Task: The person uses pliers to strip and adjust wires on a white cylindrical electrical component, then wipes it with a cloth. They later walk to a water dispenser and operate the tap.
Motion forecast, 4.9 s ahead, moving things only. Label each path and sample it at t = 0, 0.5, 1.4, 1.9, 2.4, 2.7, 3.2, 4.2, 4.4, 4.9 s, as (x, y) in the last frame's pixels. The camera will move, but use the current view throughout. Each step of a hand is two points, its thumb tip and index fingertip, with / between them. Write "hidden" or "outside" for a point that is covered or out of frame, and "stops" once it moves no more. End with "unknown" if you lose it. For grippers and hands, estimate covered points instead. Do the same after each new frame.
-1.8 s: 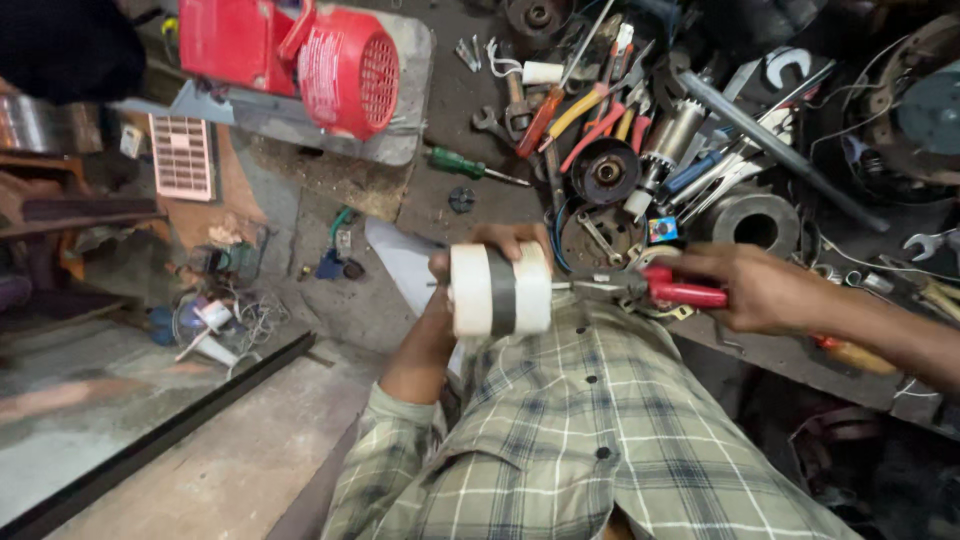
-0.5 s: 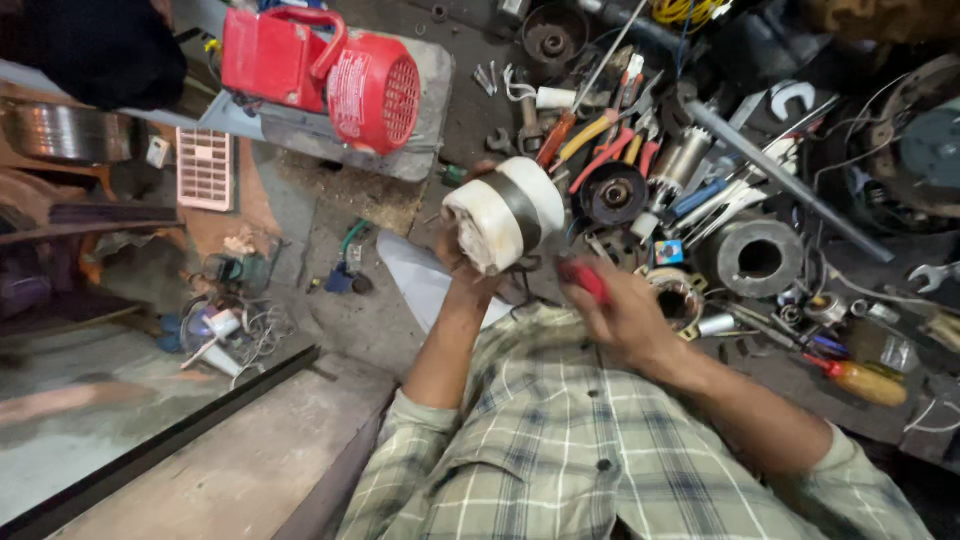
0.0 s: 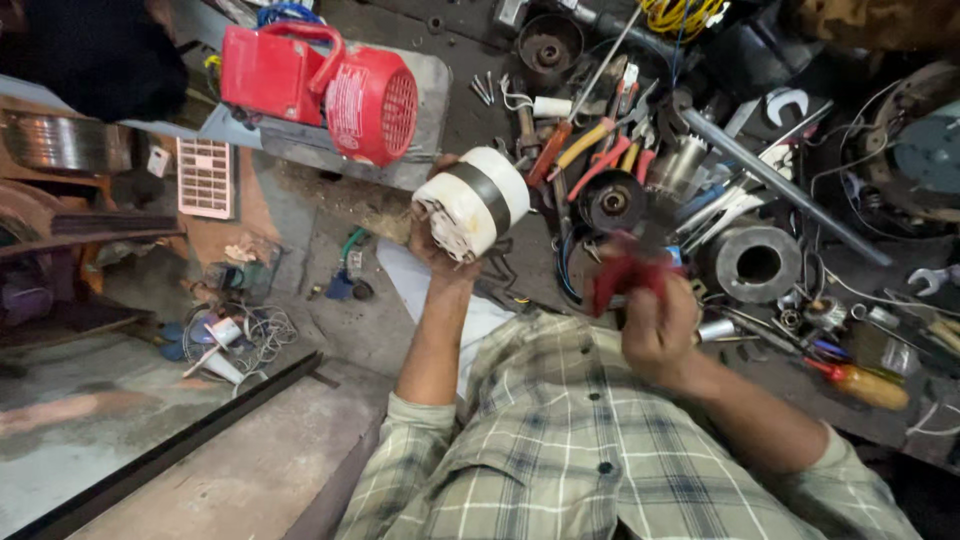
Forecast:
white cylindrical motor with black band: (473, 204) (484, 209) (451, 249) (471, 268) (489, 272) (513, 314) (511, 255) (512, 256) (507, 265) (488, 301)
red-handled combination pliers: (630, 276) (562, 253) (666, 220) (629, 270) (652, 261) (649, 335) (709, 264) (623, 296) (649, 254) (625, 281)
left hand: (403, 204)/(449, 159) (410, 207)/(459, 165) (406, 239)/(471, 204) (412, 250)/(487, 230) (417, 248)/(490, 236) (449, 272)/(530, 286) (505, 307)/(496, 184) (505, 309)/(518, 196) (499, 311)/(510, 199) (432, 327)/(488, 221)
right hand: (614, 286)/(589, 257) (567, 284)/(570, 287) (675, 265)/(690, 250) (659, 320)/(670, 287) (700, 286)/(709, 273) (693, 358)/(667, 342) (696, 297)/(719, 291) (622, 305)/(616, 291) (653, 282)/(650, 283) (647, 323)/(637, 302)

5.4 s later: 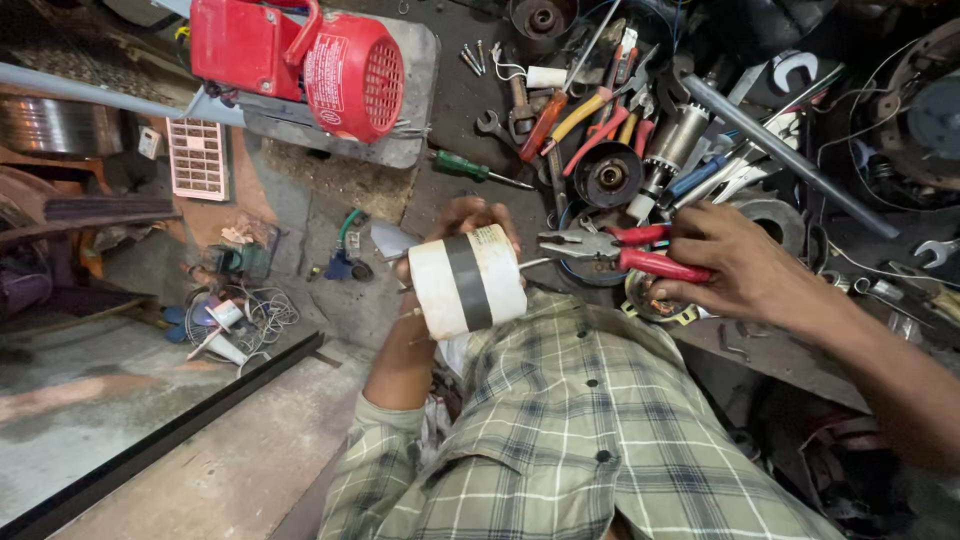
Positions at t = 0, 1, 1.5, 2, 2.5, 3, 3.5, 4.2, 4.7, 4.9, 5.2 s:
white cylindrical motor with black band: (468, 282) (471, 278) (479, 276) (502, 227) (501, 209) (495, 169) (536, 198) (492, 193) (503, 193) (507, 198) (488, 198)
red-handled combination pliers: (626, 249) (641, 276) (645, 259) (656, 229) (659, 215) (638, 156) (625, 112) (613, 189) (641, 300) (575, 223) (590, 228)
left hand: (395, 274)/(477, 208) (403, 244)/(499, 231) (408, 247)/(491, 202) (450, 227)/(519, 202) (437, 211)/(499, 186) (465, 184)/(480, 158) (534, 269)/(522, 142) (446, 185)/(484, 167) (465, 175)/(487, 144) (487, 186)/(499, 149) (464, 187)/(483, 150)
right hand: (657, 308)/(694, 276) (677, 324)/(678, 291) (686, 272)/(702, 261) (679, 248)/(718, 250) (693, 242)/(711, 230) (609, 222)/(610, 168) (596, 150)/(559, 146) (617, 240)/(623, 198) (605, 278)/(597, 238) (590, 262)/(592, 216) (591, 266)/(609, 229)

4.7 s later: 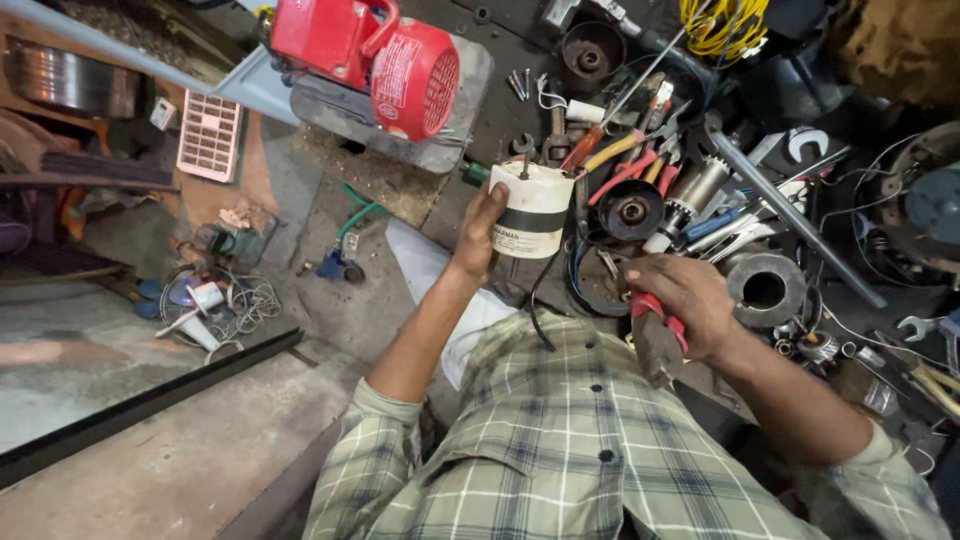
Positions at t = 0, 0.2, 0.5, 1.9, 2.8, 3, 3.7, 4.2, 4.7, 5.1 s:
white cylindrical motor with black band: (530, 212) (533, 217) (514, 214) (478, 150) (499, 143) (499, 145) (529, 153) (514, 147) (585, 205) (546, 201)
red-handled combination pliers: (654, 330) (592, 251) (607, 258) (625, 261) (587, 271) (588, 260) (610, 258) (658, 239) (663, 181) (648, 208)
left hand: (498, 188)/(520, 165) (517, 202)/(530, 171) (495, 200)/(515, 169) (440, 159)/(479, 130) (464, 159)/(480, 134) (476, 164)/(476, 134) (509, 163)/(505, 128) (476, 154)/(478, 119) (568, 215)/(585, 165) (501, 186)/(542, 161)
right hand: (620, 306)/(619, 265) (602, 290)/(608, 247) (604, 294)/(624, 261) (623, 307)/(631, 297) (594, 308)/(598, 308) (588, 305)/(610, 297) (617, 306)/(627, 303) (650, 281)/(667, 273) (617, 244)/(639, 200) (638, 251)/(660, 246)

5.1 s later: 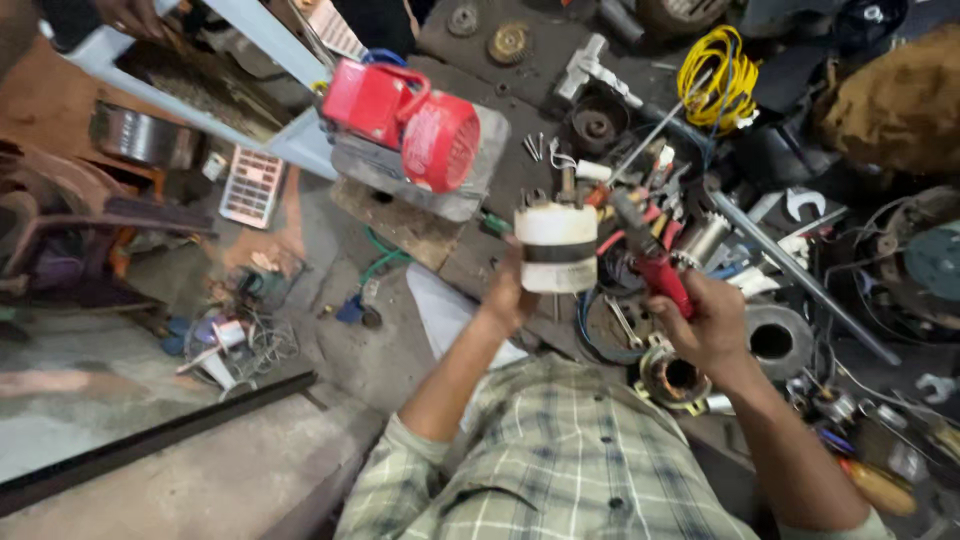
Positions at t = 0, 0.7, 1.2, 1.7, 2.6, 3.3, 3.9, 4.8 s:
white cylindrical motor with black band: (557, 249) (563, 251) (531, 233) (502, 189) (504, 196) (520, 202) (524, 190) (518, 246)
red-handled combination pliers: (653, 258) (643, 302) (646, 259) (601, 285) (584, 316) (598, 326) (607, 329) (690, 297)
left hand: (514, 234)/(553, 213) (540, 223)/(547, 201) (495, 217)/(515, 199) (480, 196)/(463, 175) (474, 207)/(481, 174) (465, 207)/(516, 156) (452, 201)/(517, 125) (458, 208)/(552, 205)
right hand: (644, 299)/(666, 295) (637, 311)/(662, 306) (652, 292)/(679, 297) (604, 330)/(624, 313) (616, 329)/(619, 360) (650, 328)/(648, 360) (648, 330)/(633, 370) (670, 321)/(672, 285)

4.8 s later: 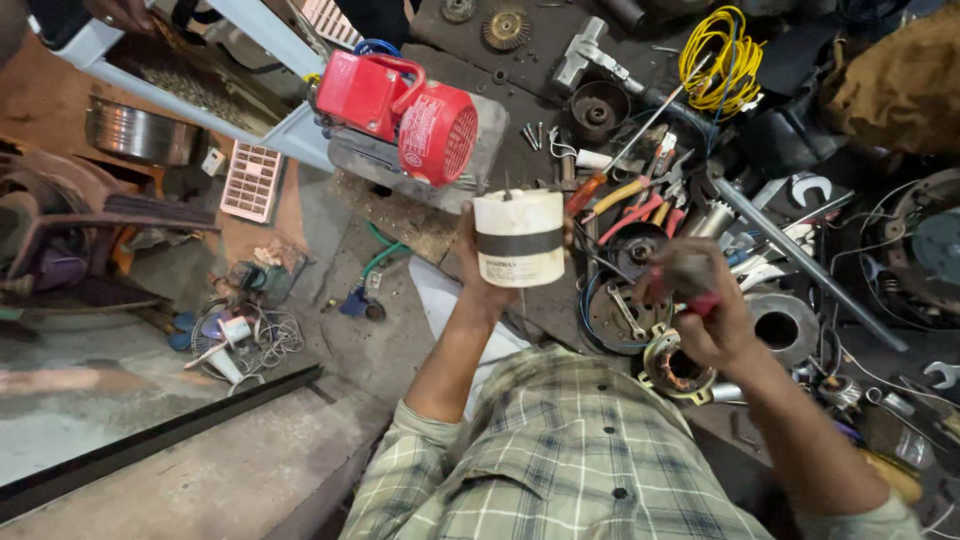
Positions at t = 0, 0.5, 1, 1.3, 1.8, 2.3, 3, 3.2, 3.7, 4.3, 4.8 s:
white cylindrical motor with black band: (519, 239) (507, 245) (536, 249) (519, 244) (533, 250) (523, 256) (510, 193) (514, 200) (521, 203) (503, 189) (511, 193)
red-handled combination pliers: (693, 288) (643, 283) (593, 276) (606, 268) (646, 309) (629, 287) (602, 306) (594, 314) (607, 302) (625, 287) (614, 288)
left hand: (457, 202)/(553, 196) (453, 205)/(542, 208) (494, 204)/(563, 216) (467, 205)/(525, 200) (491, 212)/(543, 211) (480, 224)/(537, 216) (480, 213)/(484, 171) (484, 219)/(488, 173) (502, 213)/(492, 169) (491, 198)/(466, 170) (508, 192)/(475, 171)
right hand: (673, 313)/(675, 276) (644, 290)/(663, 276) (626, 304)/(648, 282) (627, 302)/(657, 286) (623, 299)/(646, 285) (632, 302)/(647, 292) (604, 349)/(601, 332) (604, 346)/(599, 340) (607, 351)/(617, 330) (613, 334)/(633, 317) (601, 330)/(628, 318)

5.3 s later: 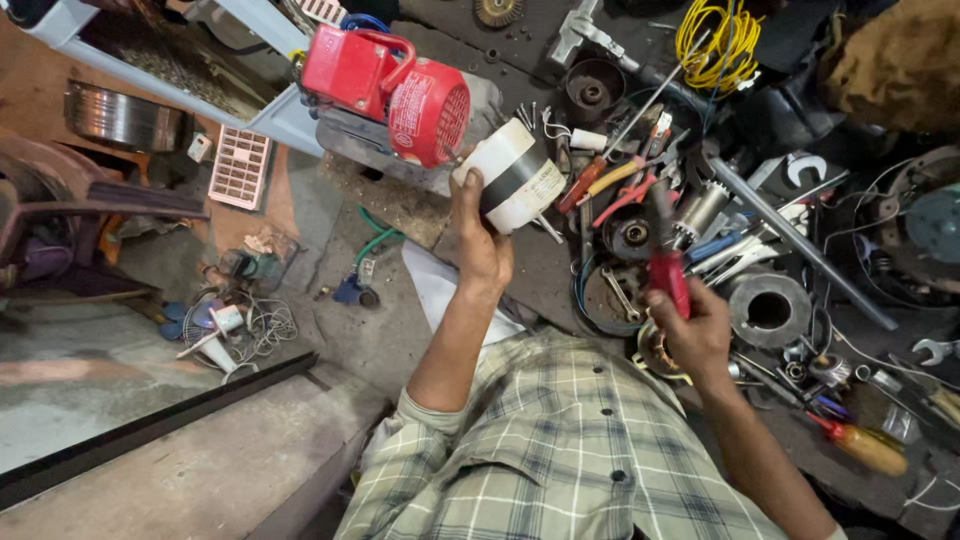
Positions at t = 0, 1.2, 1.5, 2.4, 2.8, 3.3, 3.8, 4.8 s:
white cylindrical motor with black band: (509, 177) (514, 287) (516, 279) (505, 261) (504, 254) (565, 233) (579, 231) (565, 234)
red-handled combination pliers: (665, 258) (631, 317) (677, 312) (648, 265) (713, 227) (828, 208) stops
left hand: (469, 174)/(473, 146) (435, 290)/(521, 229) (445, 290)/(527, 223) (445, 277)/(518, 220) (441, 254)/(501, 202) (520, 239)/(560, 176) (573, 258)/(542, 183) (570, 259)/(524, 190)
right hand: (647, 296)/(653, 291) (618, 317)/(654, 289) (639, 300)/(662, 268) (626, 277)/(649, 259) (689, 261)/(727, 222) (578, 287)/(568, 287) (591, 275)/(591, 268) (577, 285)/(568, 277)

